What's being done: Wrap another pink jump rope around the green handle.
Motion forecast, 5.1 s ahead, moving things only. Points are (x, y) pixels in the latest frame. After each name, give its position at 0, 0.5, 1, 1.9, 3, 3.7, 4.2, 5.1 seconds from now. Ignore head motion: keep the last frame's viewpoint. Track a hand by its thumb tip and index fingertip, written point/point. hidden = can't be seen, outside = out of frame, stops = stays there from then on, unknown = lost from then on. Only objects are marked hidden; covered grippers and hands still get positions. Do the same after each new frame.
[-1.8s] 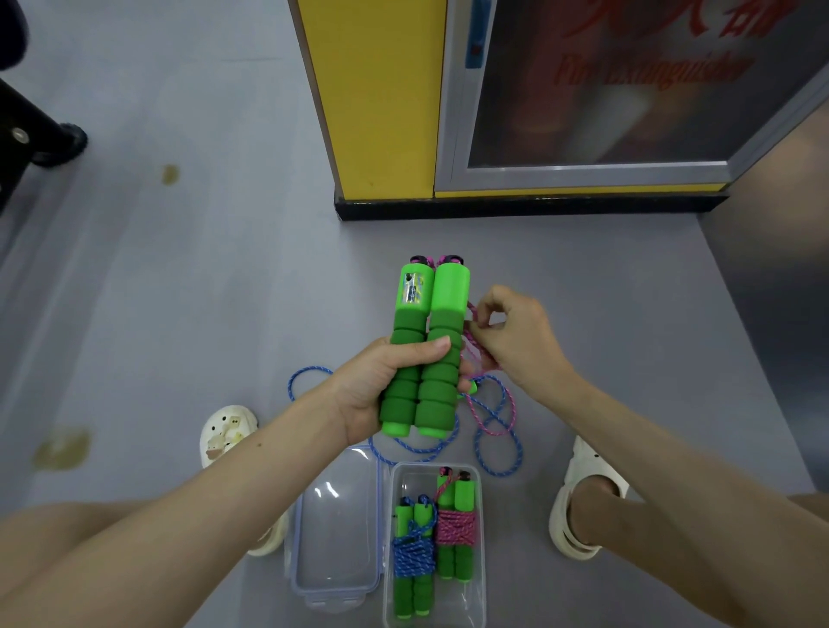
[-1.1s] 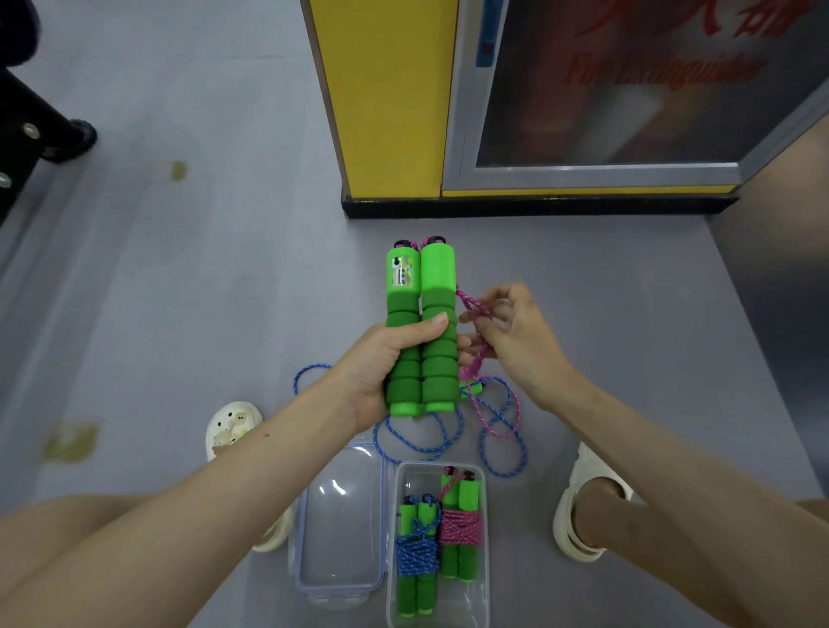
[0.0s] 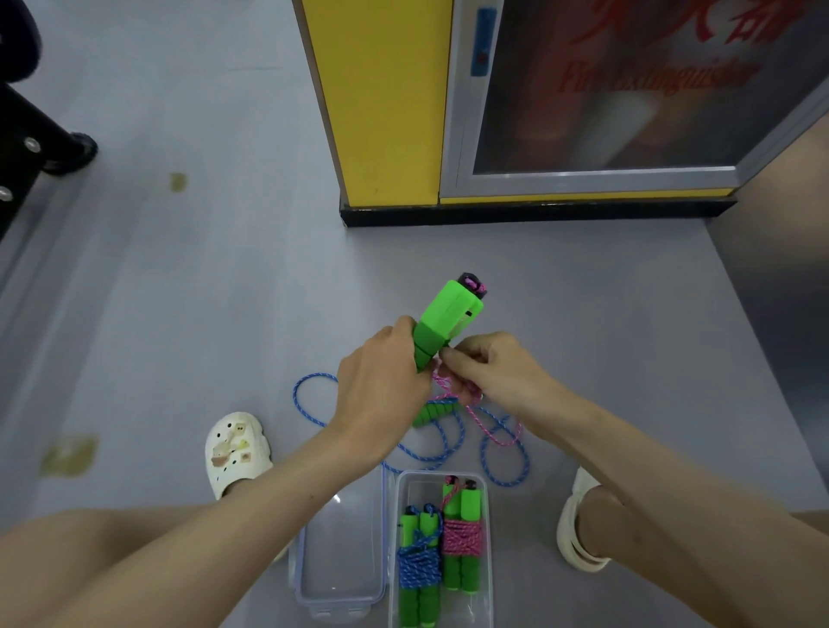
pink jump rope with green handles: (434, 334) (444, 331) (461, 340) (457, 345) (421, 329) (439, 326) (457, 333) (428, 329)
left hand: (429, 346)/(415, 335) (435, 383)/(411, 328) (472, 338)/(446, 314) (482, 388)/(454, 320) (421, 361)/(404, 286) (392, 395)/(416, 291) (471, 359)/(438, 289) (436, 368)/(419, 350)
right hand: (441, 352)/(441, 378) (444, 361)/(442, 371) (460, 309)/(474, 342) (460, 294)/(436, 345) (448, 347)/(454, 364) (444, 345)/(435, 365) (462, 300)/(474, 359) (463, 343)/(465, 368)

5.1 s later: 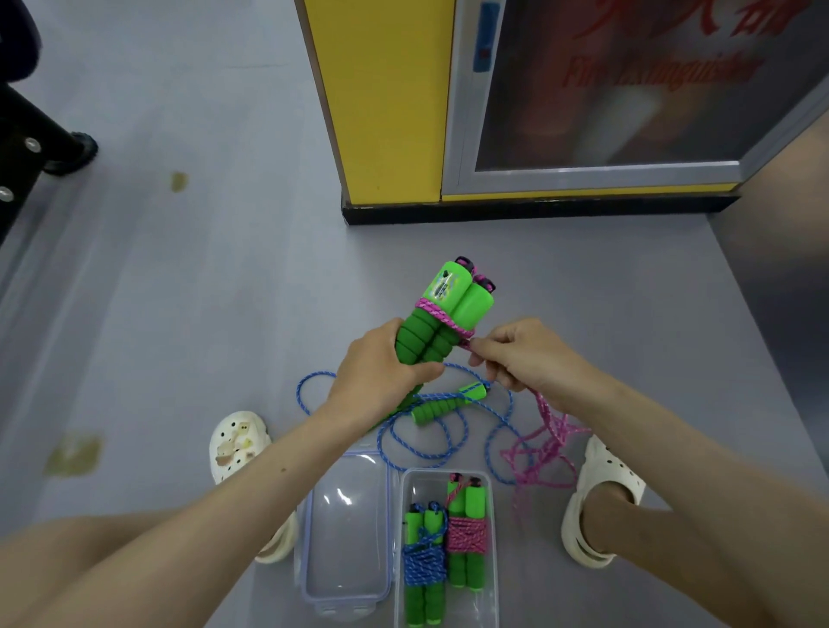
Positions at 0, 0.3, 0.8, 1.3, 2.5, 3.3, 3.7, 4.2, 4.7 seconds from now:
pink jump rope with green handles: (434, 326) (427, 326) (439, 329) (447, 331) (426, 332) (432, 312) (431, 323) (433, 327) (459, 326)
left hand: (442, 366)/(424, 347) (429, 359)/(406, 344) (426, 352)/(404, 337) (403, 400)/(415, 336) (446, 357)/(434, 342) (438, 349)/(414, 338) (435, 352)/(407, 340) (414, 382)/(399, 353) (426, 387)/(438, 311)
right hand: (469, 340)/(471, 365) (449, 359)/(464, 391) (460, 350)/(455, 373) (455, 351)/(437, 365) (448, 333)/(449, 351) (462, 346)/(445, 363) (463, 368)/(442, 371) (446, 354)/(435, 383) (450, 313)/(459, 357)

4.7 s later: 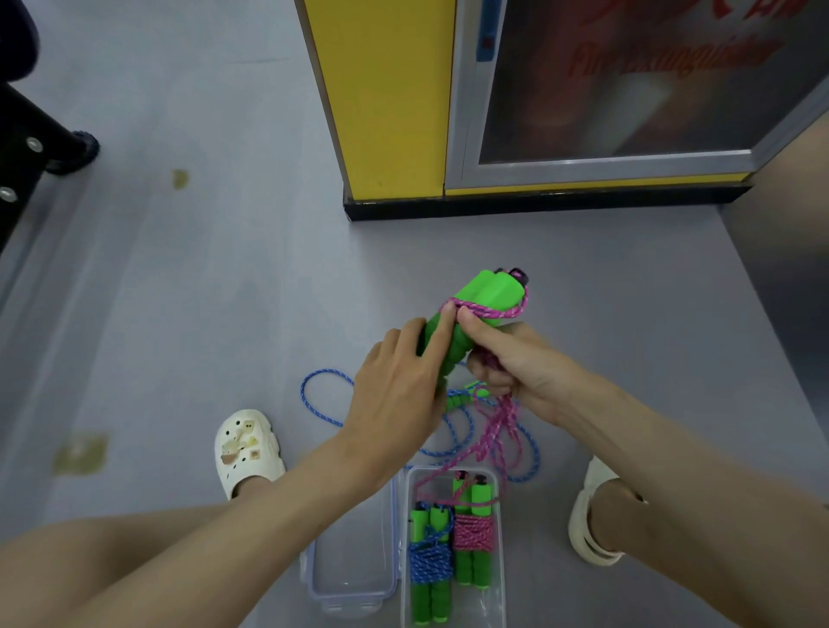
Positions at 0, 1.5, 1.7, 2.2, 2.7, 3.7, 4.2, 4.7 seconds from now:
pink jump rope with green handles: (464, 324) (443, 324) (438, 317) (375, 304) (355, 300) (337, 286) (357, 293) (341, 284)
left hand: (430, 386)/(441, 309) (449, 367)/(442, 304) (447, 360)/(437, 309) (388, 343)/(370, 300) (365, 337)/(346, 296) (354, 322)/(320, 276) (368, 329)/(336, 274) (356, 321)/(323, 272)
right hand: (454, 311)/(464, 356) (477, 336)/(461, 353) (472, 334)/(458, 347) (503, 395)/(509, 407) (555, 378)/(553, 374) (536, 419)/(513, 419) (498, 414)/(533, 433) (536, 426)/(496, 407)

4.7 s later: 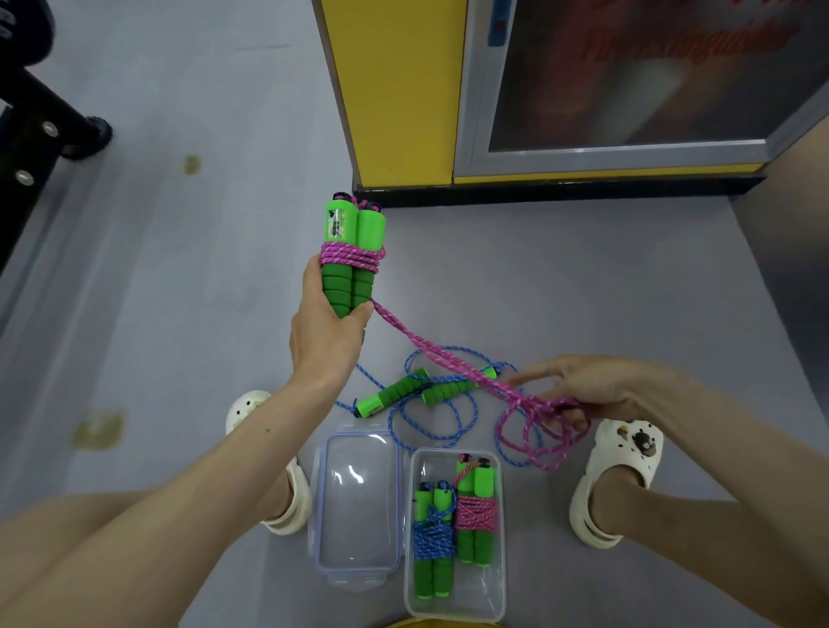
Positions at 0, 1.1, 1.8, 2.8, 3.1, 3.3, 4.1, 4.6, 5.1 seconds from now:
pink jump rope with green handles: (351, 265) (277, 277) (267, 286) (468, 301) (355, 268) (327, 252) (445, 304) (452, 305) (427, 290)
left hand: (366, 302)/(335, 253) (301, 305)/(263, 273) (292, 314)/(256, 276) (458, 353)/(461, 293) (369, 304)/(346, 254) (350, 284)/(320, 242) (471, 336)/(469, 324) (480, 338)/(484, 324) (457, 325)/(456, 306)
right hand: (539, 407)/(500, 388) (653, 359)/(630, 346) (654, 349)/(646, 353) (465, 358)/(467, 371) (499, 352)/(508, 374) (510, 367)/(515, 381) (498, 330)/(487, 334) (481, 339)/(488, 324) (536, 316)/(526, 305)

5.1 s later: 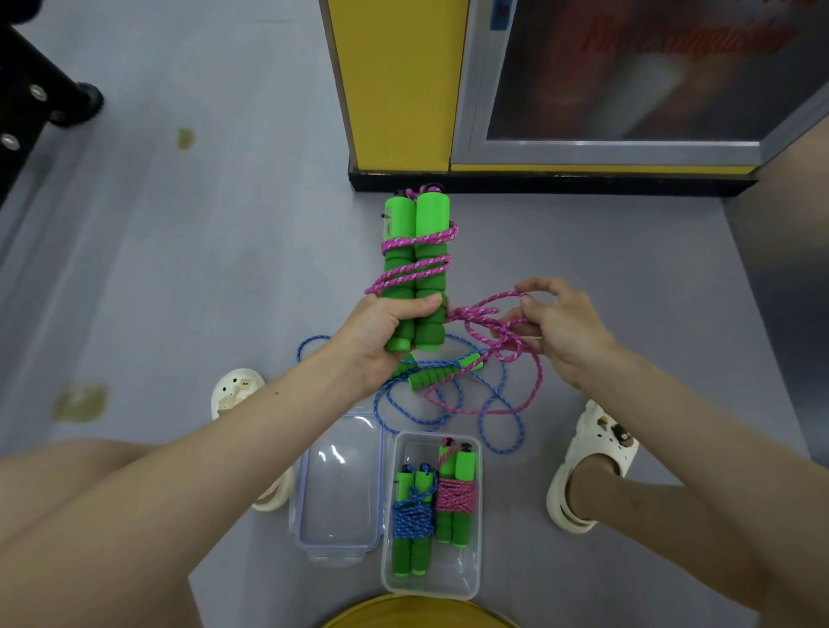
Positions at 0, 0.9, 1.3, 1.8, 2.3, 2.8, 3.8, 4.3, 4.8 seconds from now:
pink jump rope with green handles: (416, 269) (380, 263) (342, 256) (335, 255) (317, 269) (371, 291) (445, 299) (374, 269) (325, 270)
left hand: (444, 304)/(443, 286) (412, 290)/(407, 274) (377, 276)/(369, 263) (369, 277)/(361, 264) (352, 287)/(335, 278) (393, 316)/(388, 302) (458, 333)/(469, 319) (403, 294)/(402, 280) (357, 287)/(352, 274)
right hand: (522, 301)/(513, 290) (485, 335)/(490, 325) (517, 327)/(506, 293) (508, 368)/(513, 361) (531, 336)/(526, 327) (531, 319)/(520, 331) (500, 313)/(484, 311) (537, 322)/(527, 339) (540, 323)/(538, 338)

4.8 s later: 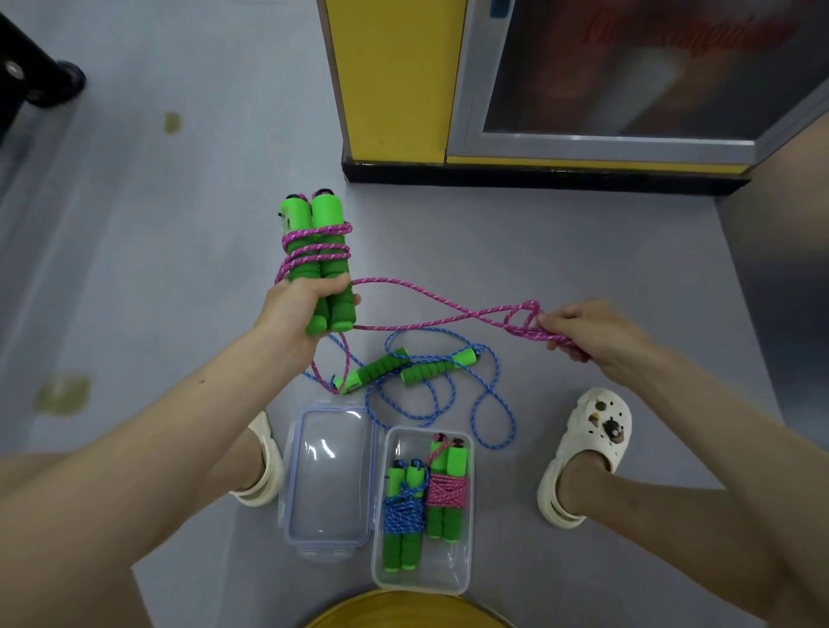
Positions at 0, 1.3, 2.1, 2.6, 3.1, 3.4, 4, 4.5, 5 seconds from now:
pink jump rope with green handles: (317, 262) (395, 270) (384, 257) (345, 254) (343, 262) (360, 261) (420, 286) (396, 260) (437, 292)
left hand: (350, 280)/(345, 266) (418, 305)/(411, 287) (409, 290)/(402, 270) (375, 284)/(365, 268) (370, 291)/(361, 277) (385, 292)/(385, 277) (438, 319)/(448, 304) (422, 293)/(429, 276) (453, 334)/(458, 320)
right hand: (536, 319)/(534, 335) (521, 298)/(508, 306) (502, 347)/(501, 319) (504, 326)/(493, 328) (504, 299)/(501, 311) (509, 285)/(480, 314) (499, 311)/(482, 319) (498, 366)/(512, 379) (477, 329)/(461, 330)

